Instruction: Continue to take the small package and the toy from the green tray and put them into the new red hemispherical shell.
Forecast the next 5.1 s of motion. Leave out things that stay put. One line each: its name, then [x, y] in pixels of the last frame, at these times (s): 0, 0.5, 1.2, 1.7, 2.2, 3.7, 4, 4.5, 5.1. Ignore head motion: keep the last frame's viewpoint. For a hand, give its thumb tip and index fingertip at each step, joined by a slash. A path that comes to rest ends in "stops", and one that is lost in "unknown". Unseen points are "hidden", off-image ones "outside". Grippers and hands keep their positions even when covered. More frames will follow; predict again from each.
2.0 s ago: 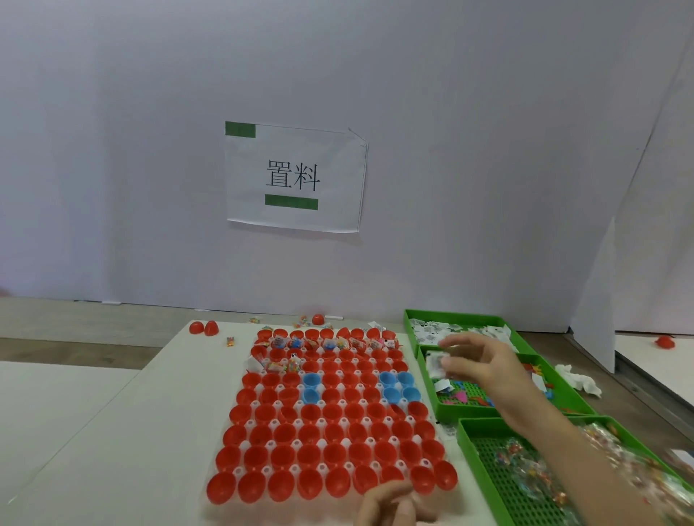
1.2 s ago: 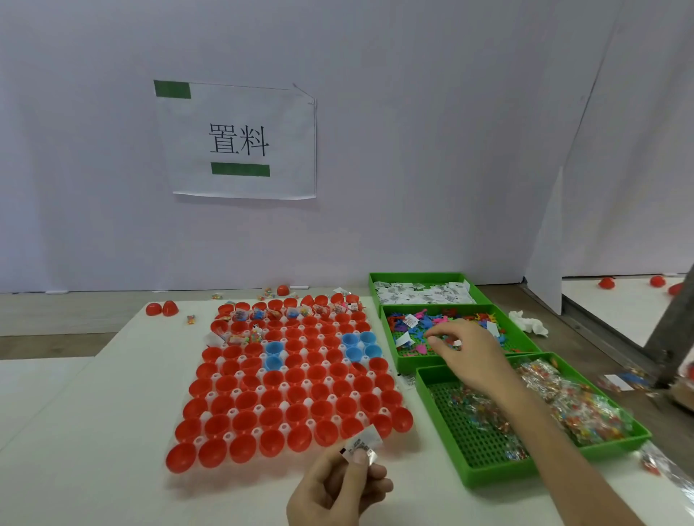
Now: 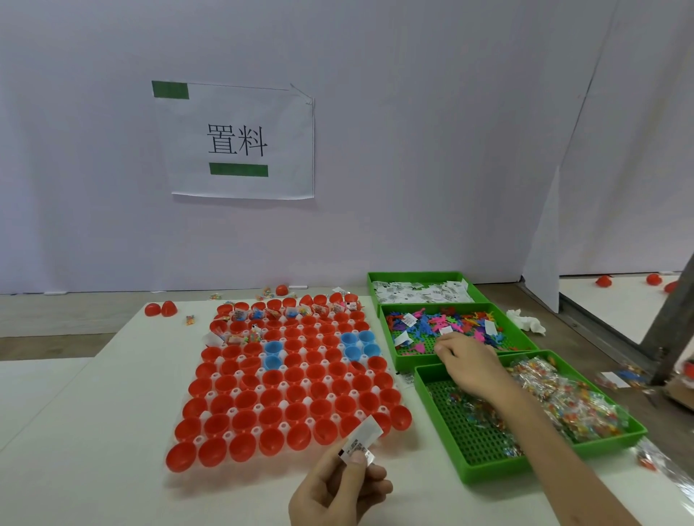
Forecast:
small white sachet: [367, 432] [365, 431] [336, 427] [332, 431] [329, 433] [449, 406] [449, 405] [367, 388] [342, 426]
white sachet with black mark: [356, 456] [354, 455] [340, 450] [339, 449] [320, 453] [357, 456] [357, 457] [342, 459] [326, 468]
small red plastic toy: hidden [408, 337] [343, 409] [339, 434] [335, 435] [447, 400] [451, 401] [372, 390] [349, 427]
left hand: [364, 457]/[374, 445] [360, 457]/[368, 444] [342, 448]/[345, 427] [349, 448]/[351, 433] [337, 445]/[340, 434] [362, 453]/[381, 439] [365, 455]/[385, 446] [361, 446]/[376, 440] [354, 447]/[349, 427]
right hand: [437, 342]/[435, 362] [410, 338]/[407, 329] [339, 415]/[328, 399] [335, 416]/[332, 410] [331, 422]/[332, 423] [437, 402]/[441, 404] [440, 398]/[443, 406] [370, 384]/[365, 381] [343, 422]/[341, 417]

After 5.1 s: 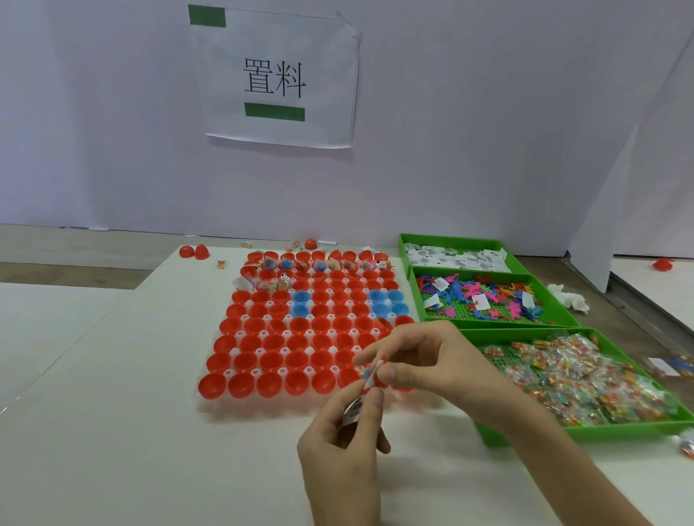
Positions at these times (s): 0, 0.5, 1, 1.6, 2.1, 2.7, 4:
small white sachet: [371, 374] [356, 374] [320, 275] [290, 279] [290, 282] [295, 282] [300, 283]
white sachet with black mark: [352, 412] [337, 419] [346, 410] [350, 413] [350, 413] [348, 415] [395, 403]
left hand: [382, 396]/[378, 376] [368, 389]/[365, 382] [363, 397]/[373, 378] [367, 407]/[381, 387] [366, 407]/[378, 387] [362, 406]/[380, 387] [385, 401]/[395, 398]
right hand: [372, 371]/[370, 366] [358, 375]/[357, 347] [323, 279]/[327, 263] [296, 278]/[291, 269] [298, 284]/[290, 274] [299, 275]/[292, 274] [457, 268]/[464, 268]

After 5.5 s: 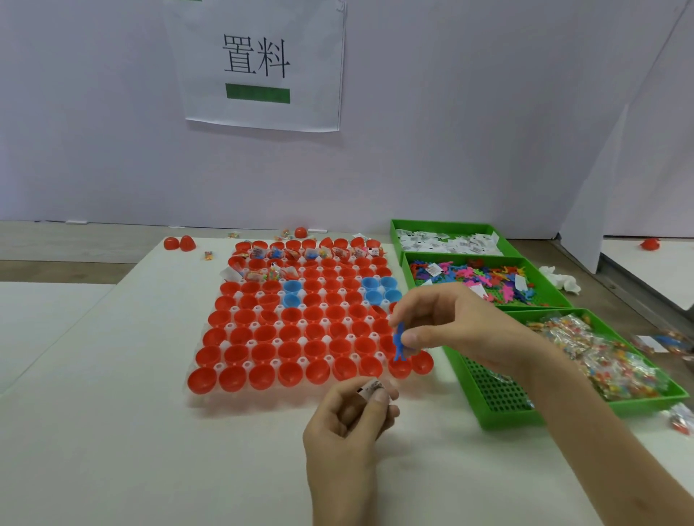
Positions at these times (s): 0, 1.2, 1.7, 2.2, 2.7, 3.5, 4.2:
white sachet with black mark: [371, 389] [390, 387] [389, 387] [392, 383] [382, 380] [371, 374] [369, 371]
blue plastic toy: [398, 342] [390, 385] [389, 385] [391, 380] [381, 378] [372, 372] [370, 370]
small clear candy packet: [488, 334] [488, 334] [489, 336] [421, 319] [380, 364] hidden hidden
left hand: [380, 393]/[378, 380] [388, 397]/[397, 380] [387, 396]/[394, 378] [388, 395]/[391, 373] [383, 391]/[372, 385] [381, 391]/[362, 374] [379, 384]/[374, 374]
right hand: [399, 338]/[389, 323] [466, 315]/[466, 313] [484, 341]/[477, 332] [422, 317]/[414, 319] [379, 355]/[370, 360] [367, 377]/[360, 363] [369, 378]/[366, 361]

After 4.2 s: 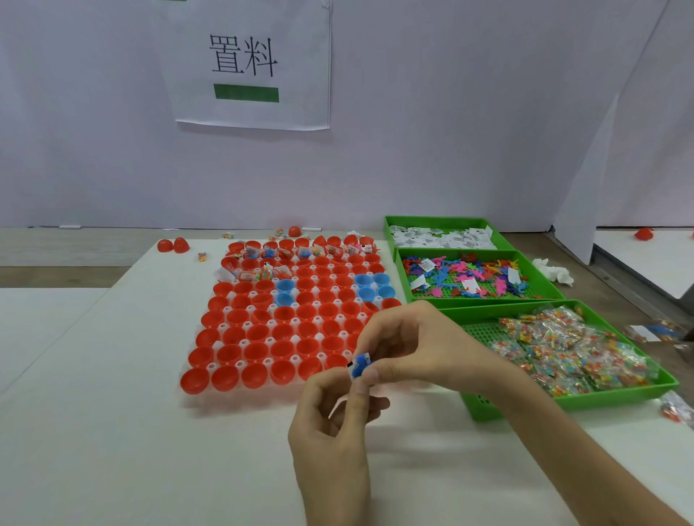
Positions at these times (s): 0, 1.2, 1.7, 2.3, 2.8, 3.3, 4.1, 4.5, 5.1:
white sachet with black mark: [359, 367] [314, 258] [303, 265] [304, 267] hidden hidden hidden hidden hidden
blue plastic toy: [360, 365] [314, 262] [303, 268] stops
left hand: [368, 380]/[364, 370] [363, 393]/[367, 387] [356, 395]/[360, 389] [361, 394]/[365, 391] [360, 393]/[364, 388] [358, 395]/[364, 389] [369, 397]/[376, 392] stops
right hand: [359, 374]/[356, 357] [307, 257]/[308, 255] [299, 260]/[298, 259] [309, 265]/[302, 267] [300, 266]/[301, 264] [314, 239]/[307, 242] [444, 247]/[449, 244] [455, 240]/[448, 234] [457, 229]/[460, 227]

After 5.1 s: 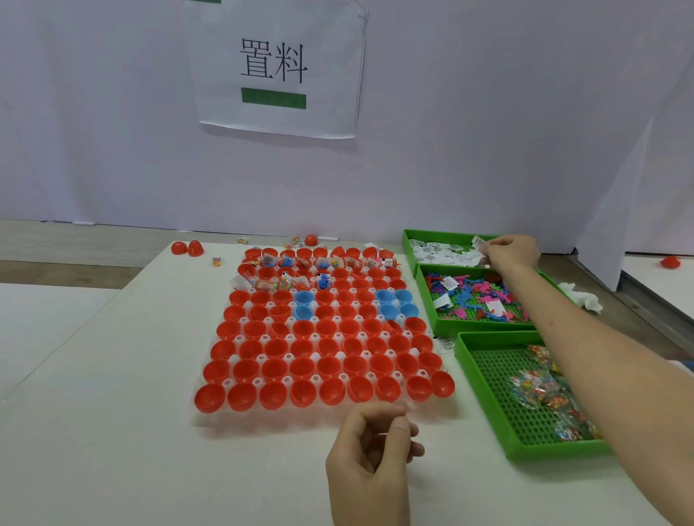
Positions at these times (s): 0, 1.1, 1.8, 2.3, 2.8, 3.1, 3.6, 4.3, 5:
small white printed sachet: [480, 246] [437, 422] [425, 431] [427, 431] [424, 428] [420, 425] [407, 420] [413, 420] [417, 422]
small red plastic toy: hidden hidden hidden hidden [481, 289] [450, 317] [420, 391] [409, 416] [416, 419]
left hand: [396, 427]/[407, 425] [438, 426]/[451, 428] [427, 432]/[437, 430] [426, 433]/[440, 428] [422, 432]/[435, 427] [417, 426]/[434, 420] [388, 411]/[420, 400] [407, 423]/[423, 405] [413, 426]/[426, 414]
right hand: [482, 248]/[485, 245] [441, 422]/[430, 404] [480, 304]/[488, 321] [483, 304]/[499, 331] [479, 283]/[478, 281] [439, 332]/[453, 302] [419, 393]/[413, 381] [484, 317]/[486, 319] [528, 352]/[523, 348]

